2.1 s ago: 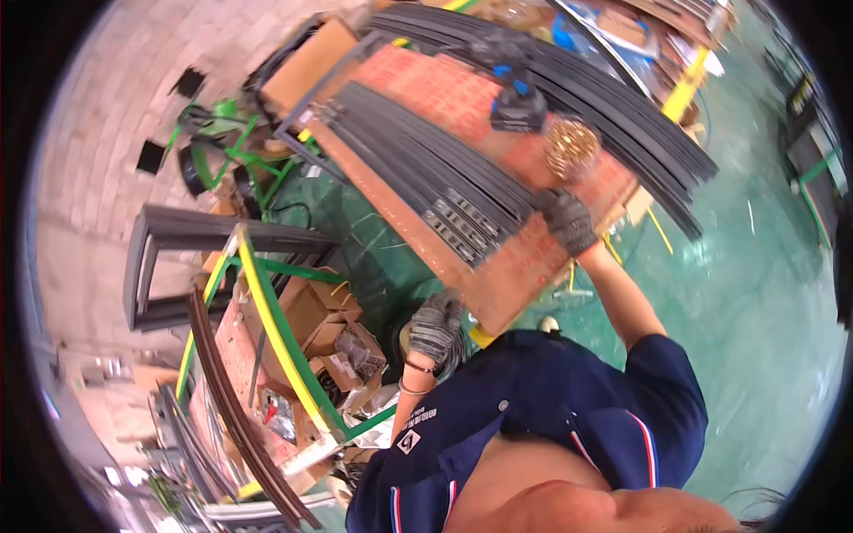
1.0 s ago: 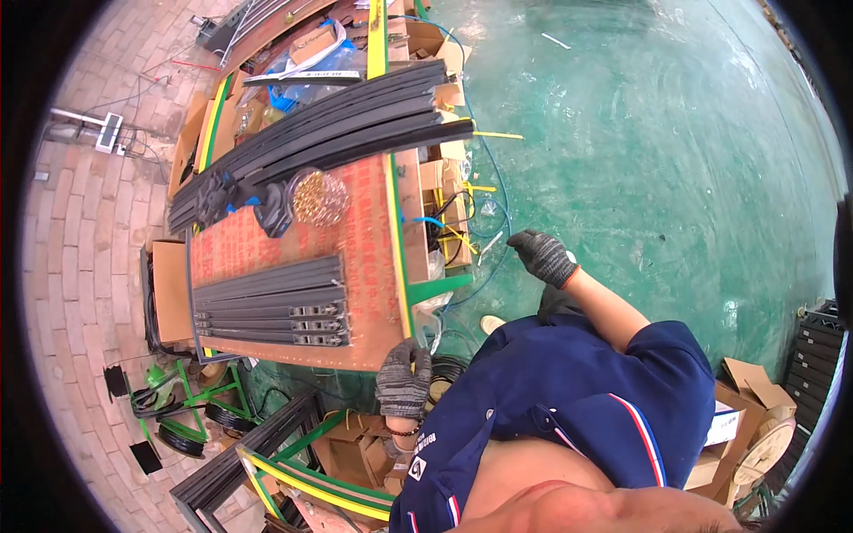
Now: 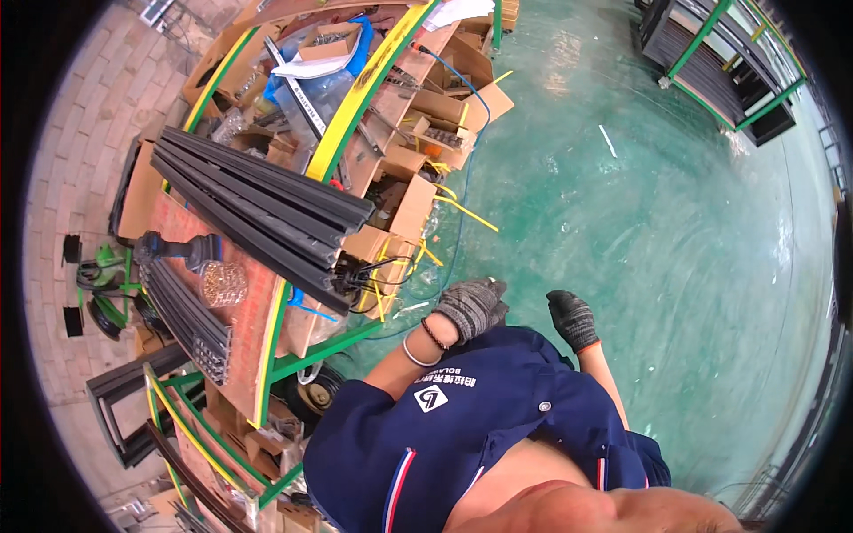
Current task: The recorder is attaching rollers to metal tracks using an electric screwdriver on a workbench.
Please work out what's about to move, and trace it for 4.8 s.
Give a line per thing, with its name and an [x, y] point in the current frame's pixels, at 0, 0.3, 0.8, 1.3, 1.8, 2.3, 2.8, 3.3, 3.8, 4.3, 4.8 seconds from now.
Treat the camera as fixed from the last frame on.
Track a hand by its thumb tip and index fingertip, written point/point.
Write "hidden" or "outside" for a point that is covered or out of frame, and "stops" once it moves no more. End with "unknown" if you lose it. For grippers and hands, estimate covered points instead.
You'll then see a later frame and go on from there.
bunch of metal rollers: hidden hidden hidden hidden hidden hidden hidden hidden [455, 209] [520, 152] [507, 240]
left hand: [505, 311]/[496, 291] [511, 245]/[500, 234] [428, 218]/[423, 226] [380, 209]/[375, 208] [350, 187]/[353, 188] [347, 185]/[351, 187] [355, 190]/[360, 191] [357, 196]/[360, 200] [468, 210]/[459, 210] [528, 165]/[517, 158] [522, 242]/[506, 233]
right hand: [553, 305]/[552, 298] [571, 246]/[569, 243] [540, 214]/[539, 212] [491, 237]/[491, 238] [478, 234]/[477, 235] [475, 230]/[473, 232] [471, 228]/[470, 230] [479, 230]/[478, 232] [492, 207]/[491, 202] [524, 131]/[498, 134] [486, 220]/[467, 227]

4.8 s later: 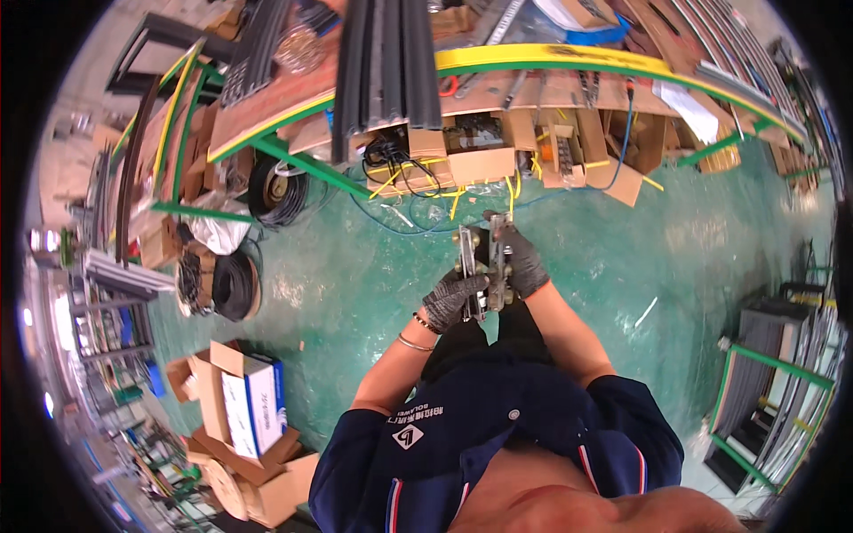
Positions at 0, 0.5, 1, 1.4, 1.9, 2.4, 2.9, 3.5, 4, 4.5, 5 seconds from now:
bunch of metal rollers: [485, 266] [474, 308] [476, 336] [459, 318] [491, 276] [503, 259] [500, 266] [500, 264] [500, 281] [458, 387] [355, 386]
left hand: [488, 282]/[491, 263] [482, 311]/[481, 290] [490, 342]/[485, 322] [479, 324]/[461, 303] [497, 274]/[492, 270] [507, 253]/[507, 250] [504, 260]/[503, 261] [504, 258]/[502, 257] [508, 276]/[497, 274] [468, 389]/[454, 376] [352, 389]/[349, 375]
right hand: [492, 237]/[478, 224] [460, 301]/[454, 274] [473, 337]/[458, 325] [502, 197]/[504, 191] [497, 137]/[498, 131] [498, 129]/[498, 124] [496, 127]/[495, 122] [497, 121]/[492, 116] [490, 122]/[484, 115] [484, 220]/[481, 213] [331, 369]/[326, 369]

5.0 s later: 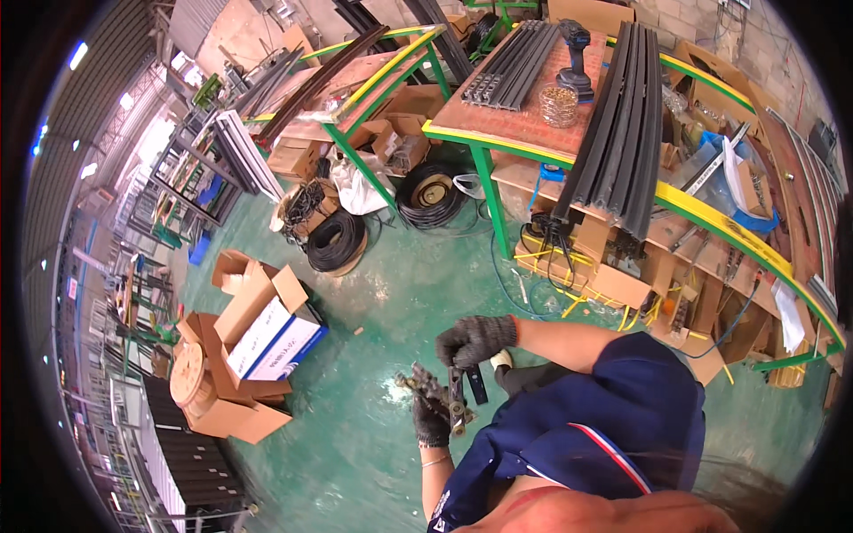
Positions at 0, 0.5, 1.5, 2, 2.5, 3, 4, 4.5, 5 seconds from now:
bunch of metal rollers: [432, 394] [355, 301] [393, 121] [424, 86] [452, 73] [477, 49] [540, 59] [541, 62] [535, 56]
metal roller with yellowish wheels: [456, 384] [338, 272] [426, 135] [447, 129] [462, 125] [471, 135] [497, 135] [505, 121] [515, 101]
left hand: [428, 395]/[432, 382] [349, 308]/[367, 294] [389, 135]/[403, 121] [416, 86]/[435, 85] [447, 70]/[460, 75] [473, 47]/[483, 50] [541, 53]/[551, 61] [542, 54]/[552, 64] [535, 49]/[546, 57]
right hand: [456, 367]/[451, 364] [338, 262]/[333, 256] [424, 113]/[430, 112] [461, 94]/[476, 97] [459, 130]/[473, 124] [459, 147]/[465, 147] [478, 146]/[485, 148] [488, 132]/[499, 131] [494, 114]/[501, 117]

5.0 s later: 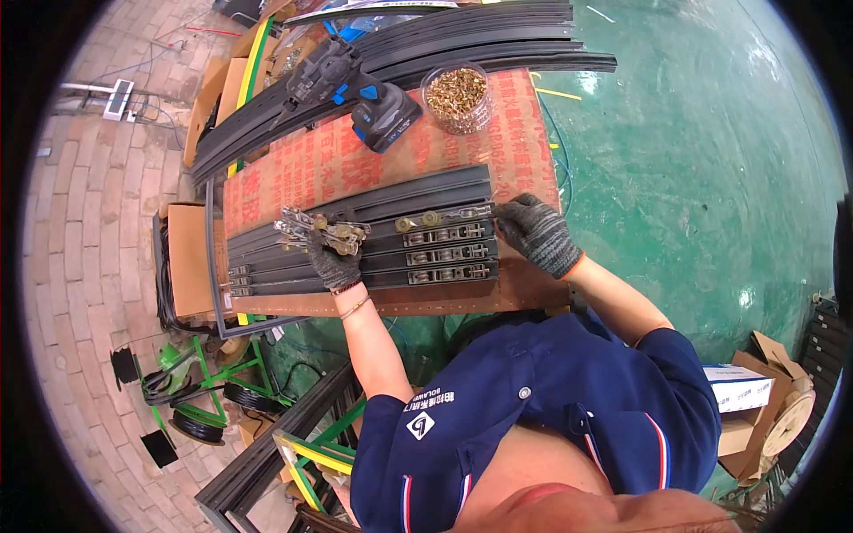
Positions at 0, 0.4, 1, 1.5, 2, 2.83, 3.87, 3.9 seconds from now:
bunch of metal rollers: [321, 232] [321, 233] [415, 234] [438, 233] [315, 232] [325, 223] stops
metal roller with yellowish wheels: hidden hidden hidden [551, 202] [562, 186] [513, 178] [422, 194] [422, 194]
left hand: [310, 232]/[318, 215] [309, 234]/[317, 217] [435, 252]/[431, 218] [452, 246]/[457, 220] [311, 221]/[320, 215] [324, 207]/[325, 206] stops
right hand: [503, 223]/[501, 211] [498, 224]/[496, 212] [475, 214]/[465, 183] [558, 191]/[545, 178] [602, 179]/[596, 191] [579, 165]/[572, 181] [513, 219]/[511, 192] [511, 220]/[508, 193]

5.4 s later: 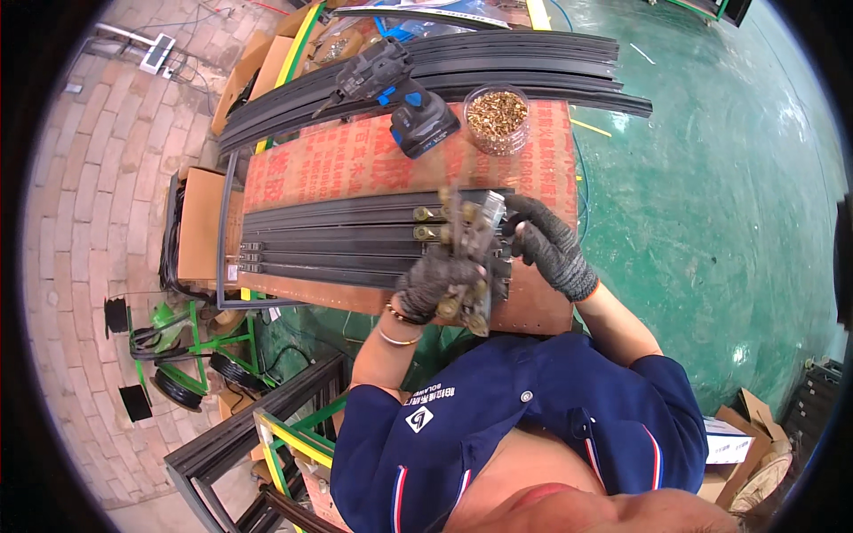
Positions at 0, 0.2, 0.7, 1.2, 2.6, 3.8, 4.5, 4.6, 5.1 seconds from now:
bunch of metal rollers: [469, 256] [488, 271] [481, 260] [344, 177] [372, 172] stops
metal roller with yellowish wheels: hidden [516, 244] [530, 264] [560, 196] [506, 195] [462, 197] stops
left hand: [476, 270]/[486, 237] [508, 287]/[524, 255] [495, 267]/[504, 264] [365, 197]/[352, 189] [377, 204]/[361, 188] [377, 203]/[359, 188] [376, 204]/[361, 185] [379, 203]/[364, 184] [381, 198]/[362, 186]
right hand: [517, 229]/[508, 209] [525, 239]/[513, 216] [572, 221]/[563, 222] [608, 188]/[598, 199] [538, 216]/[544, 205] [512, 231]/[512, 198] [531, 232]/[531, 205] [536, 234]/[535, 210] [529, 246]/[526, 224]

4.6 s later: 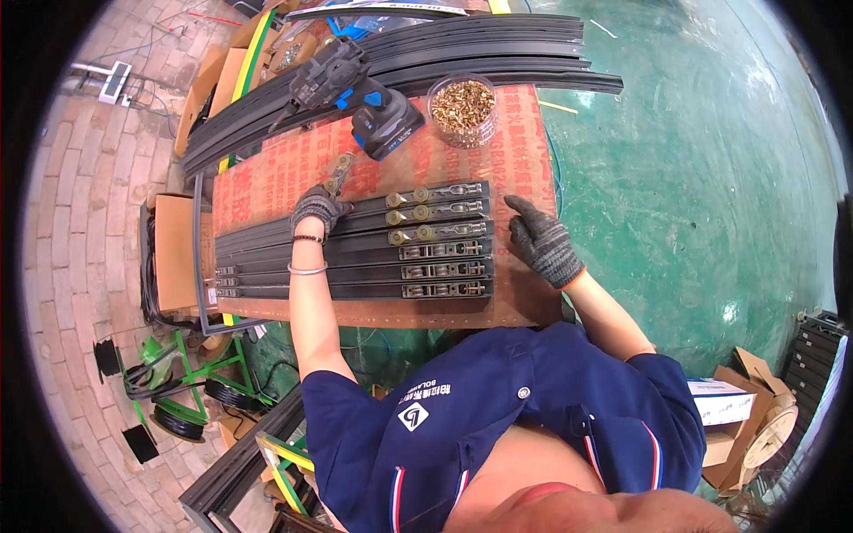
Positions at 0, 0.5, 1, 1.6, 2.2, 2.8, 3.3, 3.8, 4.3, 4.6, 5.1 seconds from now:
bunch of metal rollers: [339, 176] [340, 175] [341, 172] [415, 283] [313, 331] [187, 365] [168, 311] [177, 263] [187, 272] [181, 228] [237, 231]
metal roller with yellowish wheels: hidden hidden hidden hidden [325, 341] [199, 344] [183, 310] [164, 267] [196, 272] [210, 272] [221, 283]
left hand: [348, 211]/[330, 193] [349, 205]/[329, 194] [341, 194]/[334, 185] [444, 314]/[440, 292] [333, 349]/[331, 333] [192, 360]/[195, 360] [173, 312]/[176, 306] [182, 262]/[183, 259] [190, 288]/[193, 284] [187, 248]/[189, 241] [230, 237]/[238, 224]
right hand: [514, 225]/[511, 201] [509, 239]/[503, 216] [498, 221]/[491, 203] [451, 276]/[433, 253] [319, 326]/[303, 301] [182, 337]/[179, 323] [173, 316]/[174, 304] [164, 270]/[166, 258] [192, 279]/[198, 275] [203, 280]/[211, 273] [212, 288]/[220, 283]

